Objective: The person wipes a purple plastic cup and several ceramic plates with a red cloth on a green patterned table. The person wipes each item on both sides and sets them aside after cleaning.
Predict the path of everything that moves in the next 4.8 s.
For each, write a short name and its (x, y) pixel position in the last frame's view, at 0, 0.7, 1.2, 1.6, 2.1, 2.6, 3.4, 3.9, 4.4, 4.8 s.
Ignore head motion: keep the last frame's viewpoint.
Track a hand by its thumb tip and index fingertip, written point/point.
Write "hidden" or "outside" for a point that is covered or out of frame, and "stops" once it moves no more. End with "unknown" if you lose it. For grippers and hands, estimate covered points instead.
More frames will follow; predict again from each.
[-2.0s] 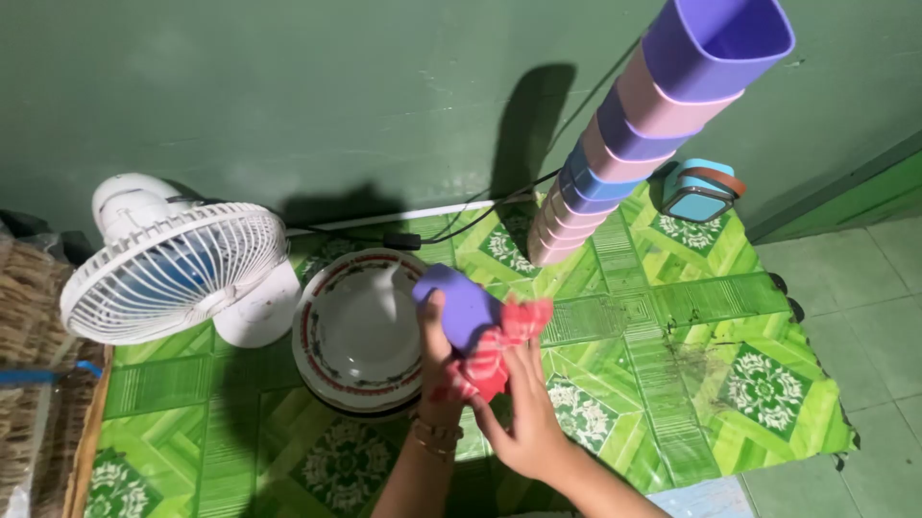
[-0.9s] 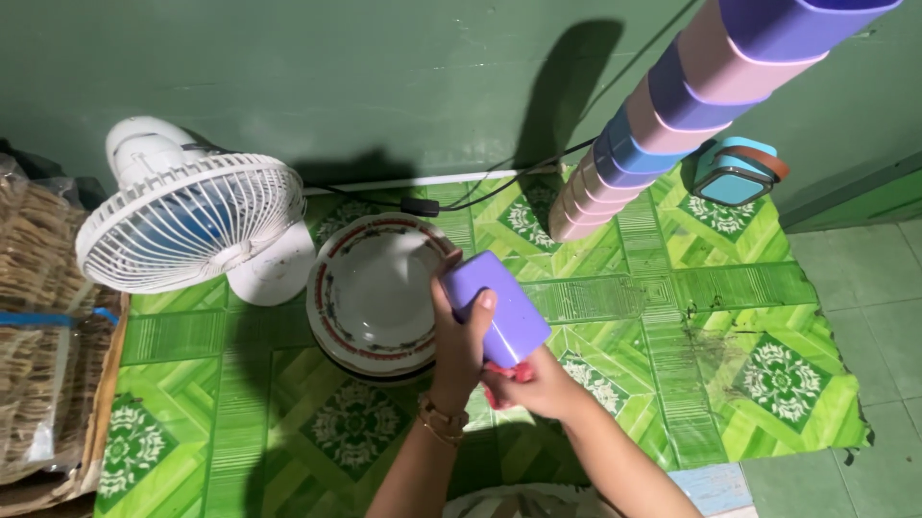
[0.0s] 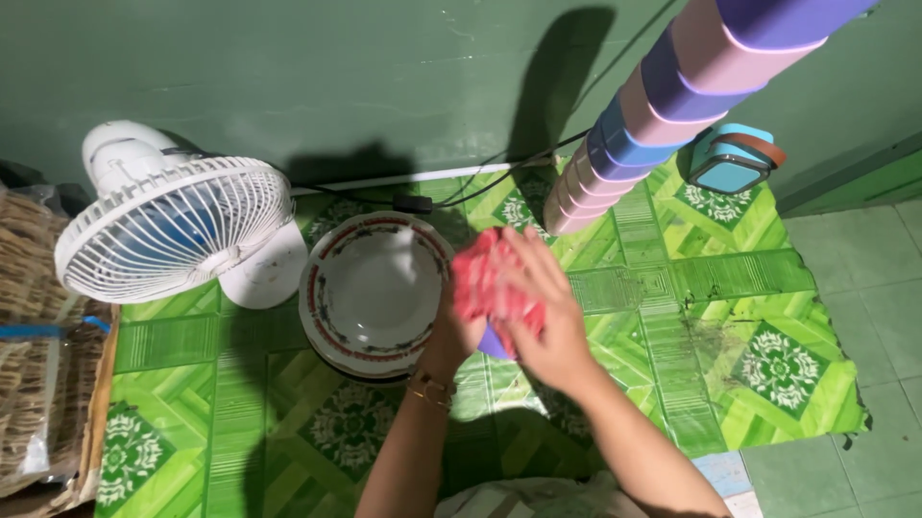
purple plastic cup: (490, 328) (494, 316) (494, 314) (467, 296) (468, 264) (464, 265) (487, 276) (473, 289) (461, 268) (469, 302)
red checked cloth: (493, 285) (531, 273) (533, 282) (504, 303) (487, 306) (492, 317) (518, 304) (508, 302) (485, 314) (519, 318)
left hand: (489, 270)/(499, 232) (519, 313)/(468, 226) (480, 288)/(456, 247) (474, 276)/(443, 241) (465, 262)/(463, 250) (445, 265)/(451, 253) (488, 305)/(493, 262) (496, 303)/(471, 253) (455, 280)/(451, 249) (467, 292)/(445, 244)
right hand: (497, 300)/(487, 255) (527, 271)/(520, 310) (526, 293)/(522, 241) (492, 324)/(507, 251) (498, 349)/(474, 298) (513, 335)/(507, 271) (487, 331)/(525, 255) (477, 340)/(499, 260) (509, 349)/(477, 291) (518, 325)/(497, 319)

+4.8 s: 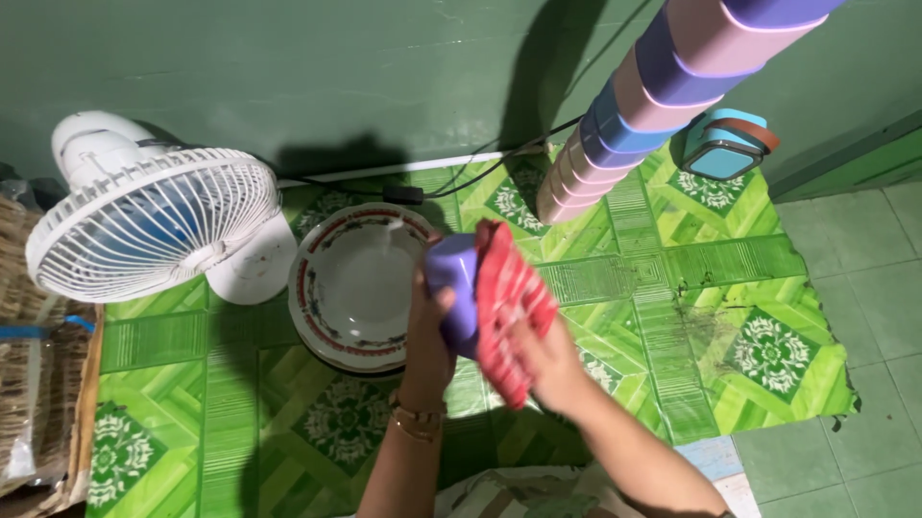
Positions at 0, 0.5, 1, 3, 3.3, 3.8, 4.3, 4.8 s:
purple plastic cup: (458, 292) (473, 295) (467, 256) (426, 253) (456, 251) (480, 281) (487, 278) (474, 273)
red checked cloth: (510, 308) (533, 290) (511, 279) (471, 303) (500, 299) (521, 323) (550, 271) (517, 338)
left hand: (456, 283)/(433, 233) (451, 296)/(434, 233) (475, 280)/(452, 242) (454, 279)/(452, 258) (462, 270)/(443, 251) (467, 252)/(473, 234) (472, 259)/(473, 238) (438, 249)/(471, 228)
right hand: (508, 315)/(487, 310) (528, 276)/(513, 257) (503, 282)/(515, 225) (451, 317)/(502, 248) (472, 320)/(479, 315) (491, 314)/(472, 277) (482, 339)/(488, 283) (497, 306)/(477, 264)

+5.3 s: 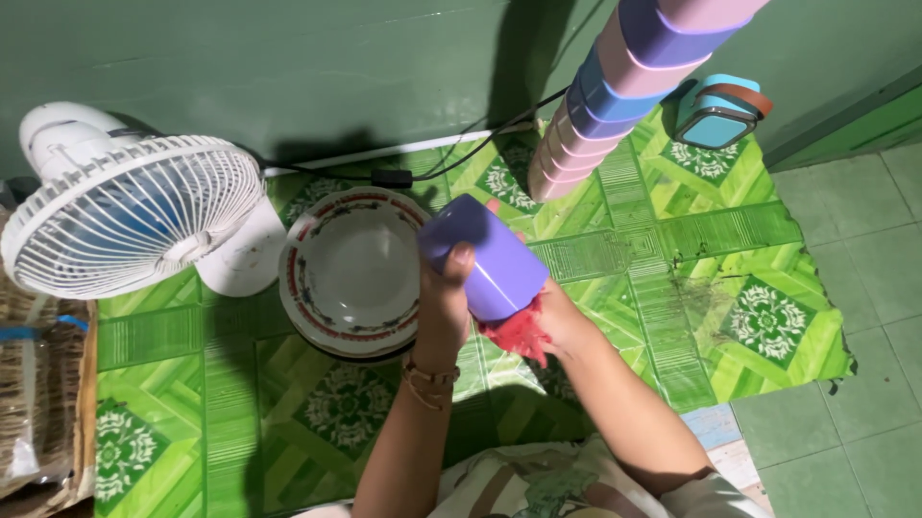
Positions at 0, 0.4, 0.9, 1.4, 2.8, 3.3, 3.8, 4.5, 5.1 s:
purple plastic cup: (486, 259) (439, 214) (449, 228) (426, 228) (483, 324) (505, 326) (530, 329) (619, 202) outside
red checked cloth: (519, 331) (560, 266) (478, 245) (470, 268) (469, 266) (463, 254) (442, 269) (524, 305) (556, 313)
left hand: (479, 243)/(451, 210) (404, 219)/(400, 193) (462, 253)/(470, 221) (443, 232)/(438, 212) (458, 231)/(458, 232) (428, 261)/(445, 222) (439, 254)/(475, 220) (409, 200)/(437, 180) (787, 105)/outside
right hand: (460, 310)/(462, 266) (502, 299)/(504, 278) (475, 259)/(456, 210) (459, 285)/(444, 243) (468, 263)/(450, 204) (491, 257)/(478, 197) (464, 274)/(451, 215) (524, 288)/(528, 265) outside

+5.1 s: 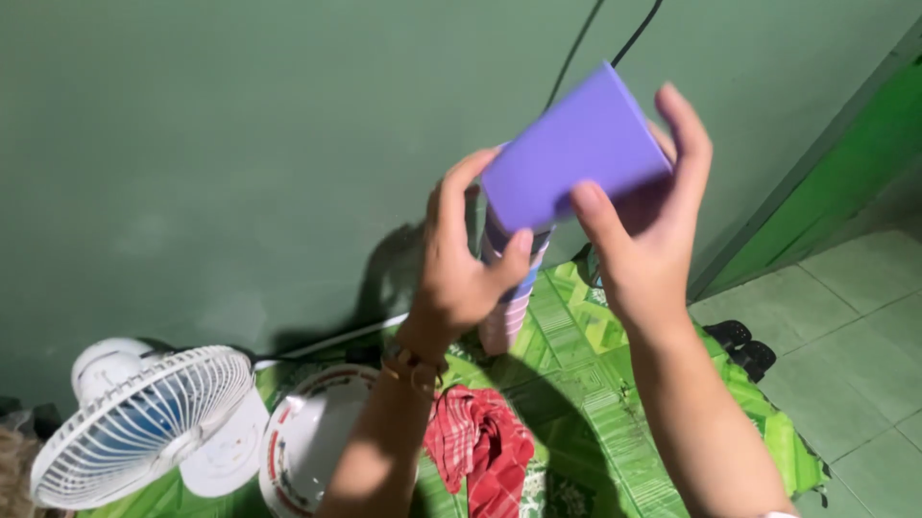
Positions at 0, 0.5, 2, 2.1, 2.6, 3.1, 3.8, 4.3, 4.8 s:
purple plastic cup: (576, 151) (554, 102) (503, 49) (500, 52) (488, 64) (447, 93) (447, 93) hidden hidden
red checked cloth: (480, 448) (480, 448) (480, 448) (480, 448) (480, 448) (480, 448) (480, 448) (480, 448) (452, 426)
stack of pink, purple and blue cups: (511, 273) (511, 273) (485, 178) (482, 180) (475, 182) (415, 212) stops
white ceramic plate with red patterned rim: (334, 446) (334, 446) (334, 446) (334, 446) (334, 446) (334, 446) (365, 392) (389, 398) (384, 402)
left hand: (520, 244)/(485, 161) (508, 116)/(489, 79) (485, 253)/(446, 207) (482, 253)/(442, 207) (477, 257)/(437, 213) (460, 283)/(418, 243) (301, 420)/(272, 416) (311, 429)/(277, 422) (316, 472)/(284, 434)
right hand: (568, 196)/(654, 103) (531, 128)/(564, 54) (460, 264)/(502, 208) (459, 263)/(499, 207) (457, 268)/(493, 211) (462, 281)/(496, 232) (406, 378)/(422, 357) (421, 351)/(423, 336) (480, 430)/(457, 412)

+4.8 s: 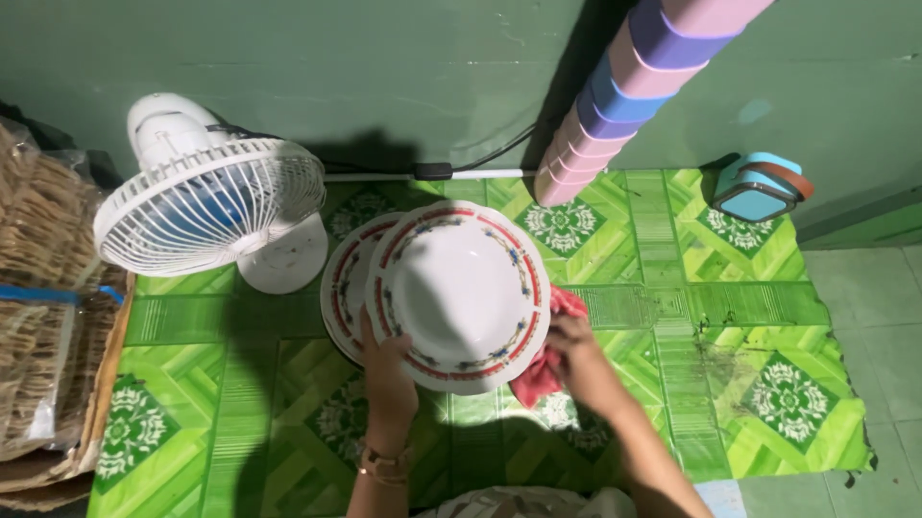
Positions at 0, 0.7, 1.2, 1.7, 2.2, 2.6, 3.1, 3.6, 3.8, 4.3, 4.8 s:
red checked cloth: (549, 353) (497, 326) (509, 333) (528, 336) (549, 327) (519, 354) (720, 304) (628, 280) (597, 291) (594, 261) (634, 274)
white ceramic plate with red patterned rim: (458, 296) (511, 309) (526, 313) (521, 319) (528, 308) (541, 312) (602, 292) (563, 322) (562, 332) (554, 316) (544, 299)
left hand: (400, 341)/(373, 293) (451, 356)/(440, 301) (472, 359)/(471, 304) (469, 357)/(459, 298) (476, 346)/(463, 288) (475, 329)/(479, 289) (521, 281)/(512, 247) (533, 320)/(536, 353) (538, 330)/(538, 362) (515, 323)/(520, 359) (465, 306)/(482, 333)
right hand: (549, 359)/(534, 335) (508, 374)/(487, 335) (515, 369)/(495, 325) (542, 368)/(519, 336) (563, 354)/(539, 326) (516, 423)/(515, 356) (659, 339)/(670, 292) (601, 293)/(586, 283) (581, 311)/(587, 257) (573, 291)/(562, 243) (617, 303)/(616, 268)

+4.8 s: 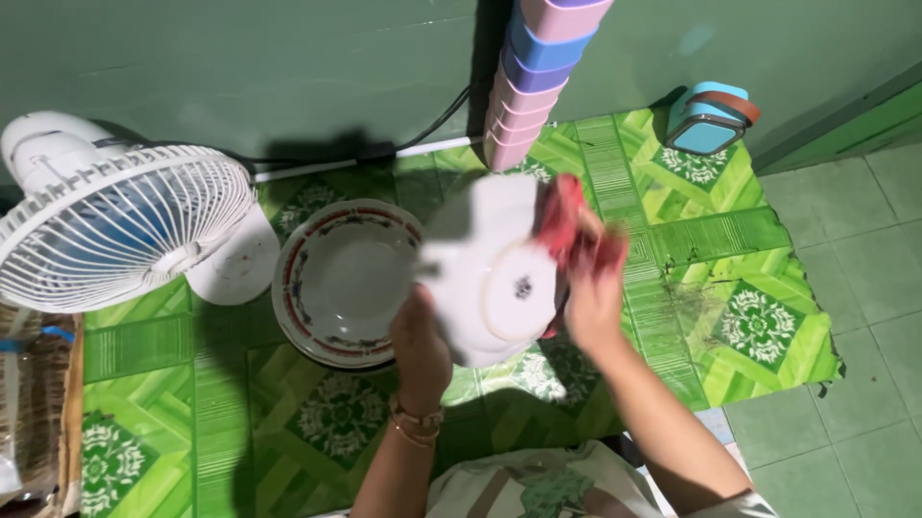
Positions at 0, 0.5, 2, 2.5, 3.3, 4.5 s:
red checked cloth: (573, 230) (532, 207) (627, 301) (472, 266) (500, 276) (487, 327)
white ceramic plate with red patterned rim: (490, 270) (494, 283) (520, 297) (506, 294) (480, 293) (489, 283)
left hand: (413, 290)/(434, 315) (457, 301)/(466, 342) (461, 319)/(472, 278) (451, 328)/(453, 316) (452, 330)/(420, 285) (407, 292)/(432, 279)
right hand: (560, 262)/(556, 227) (526, 246)/(519, 225) (687, 342)/(618, 287) (504, 324)/(491, 237) (510, 312)/(482, 284) (484, 416)/(452, 328)

